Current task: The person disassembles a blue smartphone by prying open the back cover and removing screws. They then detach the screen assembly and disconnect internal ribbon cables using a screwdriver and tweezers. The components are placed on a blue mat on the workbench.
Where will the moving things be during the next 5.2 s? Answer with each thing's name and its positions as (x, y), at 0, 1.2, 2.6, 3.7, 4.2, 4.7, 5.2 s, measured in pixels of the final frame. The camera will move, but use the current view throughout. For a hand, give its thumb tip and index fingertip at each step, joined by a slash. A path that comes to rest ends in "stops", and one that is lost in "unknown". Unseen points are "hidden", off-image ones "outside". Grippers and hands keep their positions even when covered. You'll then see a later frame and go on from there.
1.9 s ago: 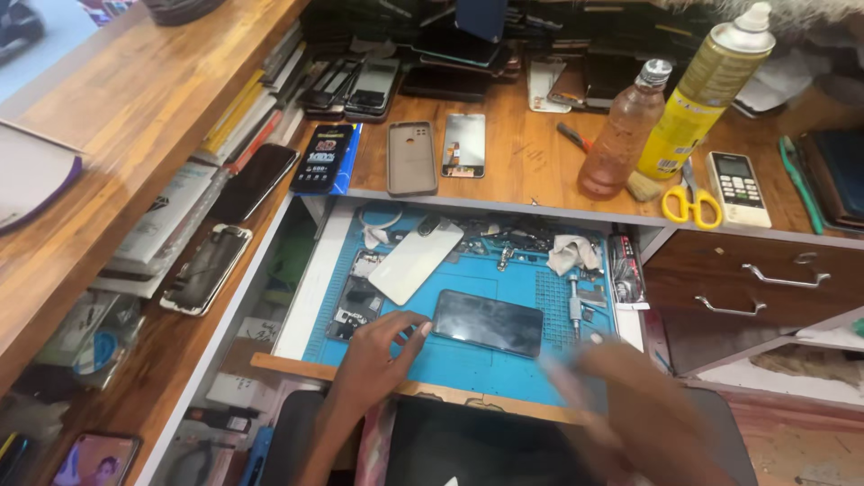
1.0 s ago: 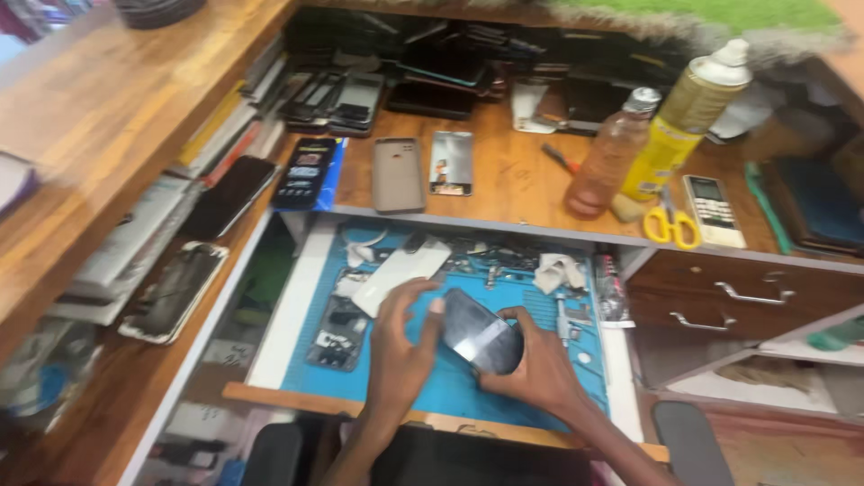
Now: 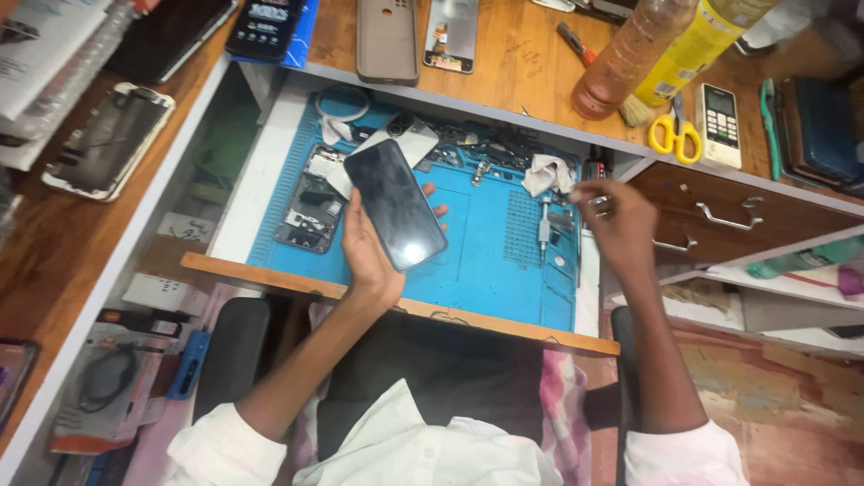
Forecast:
blue smartphone: (396, 204) (376, 207) (449, 218) (426, 201) (416, 201) (419, 196) (434, 220)
left hand: (354, 188)/(403, 169) (348, 194)/(415, 177) (488, 228)/(434, 145) (451, 205)/(412, 163) (454, 216)/(402, 170) (447, 210)/(402, 171) (470, 219)/(400, 169)
right hand: (579, 198)/(580, 185) (553, 213)/(546, 199) (480, 201)/(484, 182) (429, 216)/(433, 213) (422, 210)/(427, 198) (421, 209)/(422, 200) (566, 182)/(570, 175)

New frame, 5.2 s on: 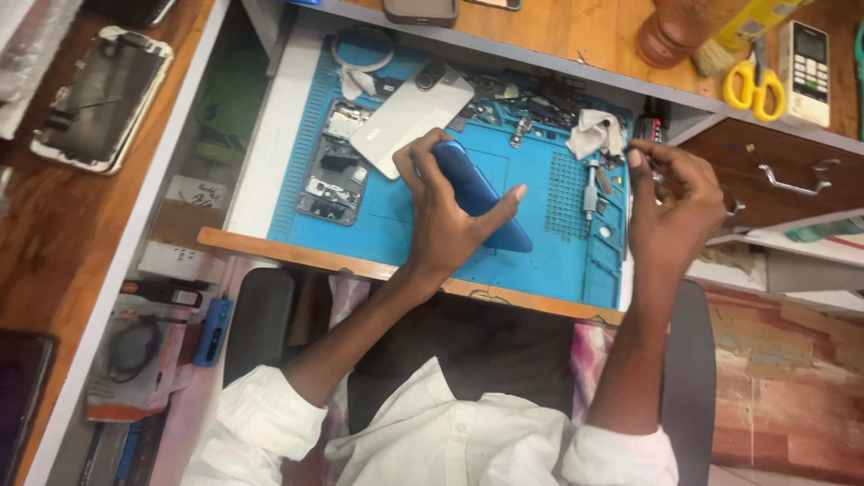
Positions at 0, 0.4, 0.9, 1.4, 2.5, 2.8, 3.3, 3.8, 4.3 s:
blue smartphone: (478, 193) (479, 196) (478, 199) (500, 181) (520, 175) (525, 176) (525, 176) (525, 175) (517, 181)
small SIM card tray: hidden hidden hidden hidden hidden (480, 166) (472, 172) (467, 165) (447, 185)
left hand: (521, 194)/(443, 133) (514, 193)/(445, 131) (511, 188)/(456, 132) (497, 178)/(464, 122) (479, 170)/(476, 172) (481, 170)/(472, 151) (471, 176)/(470, 152) (453, 172)/(462, 152) (438, 182)/(433, 179)
right hand: (639, 153)/(645, 145) (602, 187)/(608, 167) (601, 185)/(623, 158) (486, 238)/(511, 160) (503, 227)/(556, 168) (506, 228)/(558, 166) (508, 227)/(558, 166) (507, 226)/(558, 166) (500, 230)/(550, 166)

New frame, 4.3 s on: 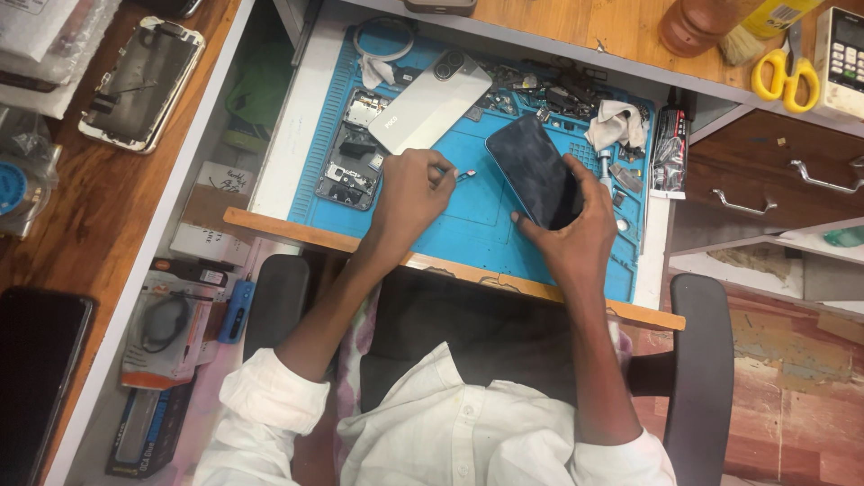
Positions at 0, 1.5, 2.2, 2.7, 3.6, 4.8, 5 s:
blue smartphone: (535, 173) (451, 140) (447, 145) (448, 149) (443, 150) (435, 142) (428, 141)
small dark pry pick: hidden hidden (586, 166) (486, 214) (485, 204) (481, 190) (472, 191)
left hand: (455, 172)/(450, 169) (467, 138)/(454, 130) (471, 148)/(439, 123) (485, 164)/(439, 121) (487, 163)/(452, 119) (481, 149)/(444, 110) (481, 148)/(442, 110)
right hand: (516, 221)/(568, 158) (636, 177)/(642, 162) (585, 169)/(595, 162) (492, 218)/(495, 204) (485, 214)/(495, 207) (486, 194)/(489, 182) (478, 200)/(484, 190)

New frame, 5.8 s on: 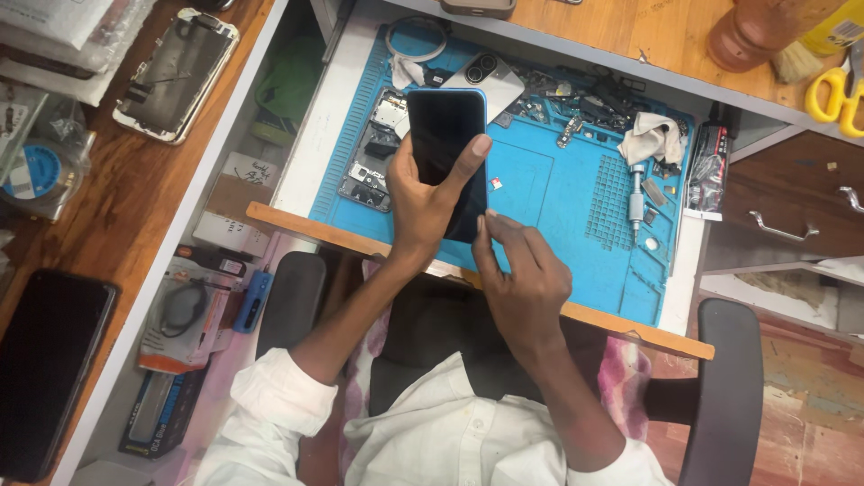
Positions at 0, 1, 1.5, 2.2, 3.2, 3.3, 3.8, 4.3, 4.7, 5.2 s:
blue smartphone: (447, 155) (452, 159) (463, 170) (468, 175) (494, 184) (501, 188) (492, 189) (496, 192) (520, 205) (520, 209)
small dark pry pick: (483, 215) (494, 185) (504, 188) (516, 160) (544, 179) (547, 192) (567, 177) (555, 190) (576, 203) (575, 206)
left hand: (482, 144)/(464, 139) (484, 156)/(469, 143) (491, 163)/(473, 145) (488, 163)/(481, 148) (523, 214)/(483, 158) (528, 216)/(490, 164) (521, 222)/(498, 162) (520, 230)/(502, 162) (534, 243)/(495, 170) (532, 242)/(496, 173)
right hand: (482, 222)/(489, 219) (490, 196)/(498, 187) (506, 195)/(511, 182) (525, 162)/(529, 148) (551, 179)/(558, 175) (557, 184)/(565, 184) (578, 172)/(578, 154) (570, 189)/(575, 175) (579, 202)/(590, 194) (584, 209)/(586, 198)

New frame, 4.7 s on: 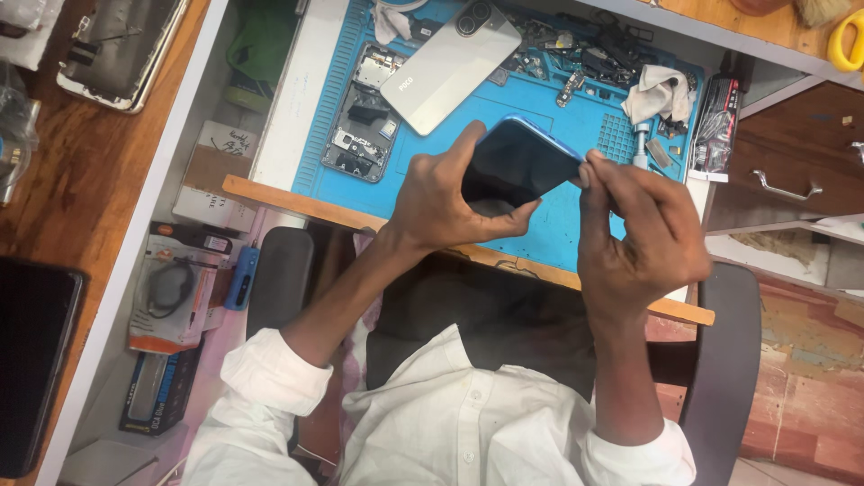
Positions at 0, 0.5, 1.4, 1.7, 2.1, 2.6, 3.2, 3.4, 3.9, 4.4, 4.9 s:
blue smartphone: (520, 166) (520, 171) (519, 183) (528, 185) (546, 199) (549, 204) (559, 194) (578, 128) (453, 127) (450, 130) (447, 138)
small dark pry pick: (583, 163) (582, 167) (546, 158) (563, 170) (579, 182) (611, 184) (587, 180) (579, 178) (558, 174) (528, 187) (525, 186)
left hand: (534, 208)/(492, 127) (532, 208)/(492, 129) (526, 214)/(514, 142) (535, 211)/(524, 150) (534, 219)/(544, 160) (557, 232)/(570, 157) (573, 242)/(563, 136) (569, 167)/(475, 71) (483, 119)/(444, 80) (478, 121)/(432, 78) (458, 119)/(446, 119)
right hand: (587, 161)/(601, 152) (592, 170)/(594, 158) (555, 165)/(566, 147) (560, 169)/(562, 168) (586, 188)/(592, 175) (622, 172)/(624, 171) (626, 145)/(621, 145) (682, 124)/(672, 130) (568, 180)/(563, 161) (537, 191)/(545, 176) (535, 191)/(545, 180)

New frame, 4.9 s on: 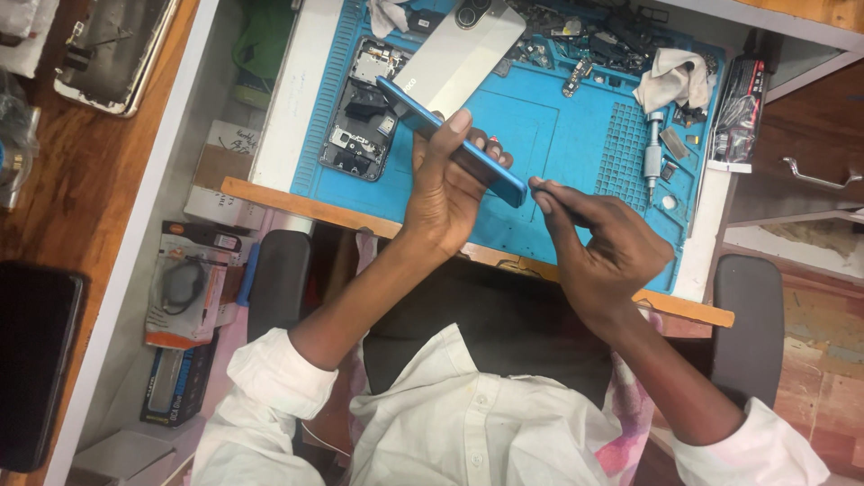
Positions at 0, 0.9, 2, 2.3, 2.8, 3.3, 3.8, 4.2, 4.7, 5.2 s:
blue smartphone: (452, 140) (446, 147) (443, 134) (450, 137) (460, 141) (476, 134) (469, 146) (461, 143) (473, 131) (470, 133)
small dark pry pick: (533, 189) (540, 197) (563, 186) (539, 187) (542, 185) (545, 183) (529, 192) (535, 197) stops
left hand: (462, 121)/(452, 120) (480, 141)/(430, 121) (480, 139)/(421, 99) (490, 145)/(427, 96) (504, 156)/(430, 96) (531, 178)/(444, 90) (520, 193)/(444, 78) (508, 178)/(416, 66) (529, 193)/(442, 61) (527, 199)/(451, 68)
right hand: (543, 194)/(553, 182) (537, 202)/(546, 206) (572, 183)/(579, 166) (547, 196)/(554, 180) (542, 188)/(550, 187) (550, 193)/(555, 173) (536, 193)/(543, 183) (541, 199)/(548, 191) (544, 201)/(546, 179) (544, 201)/(544, 188)

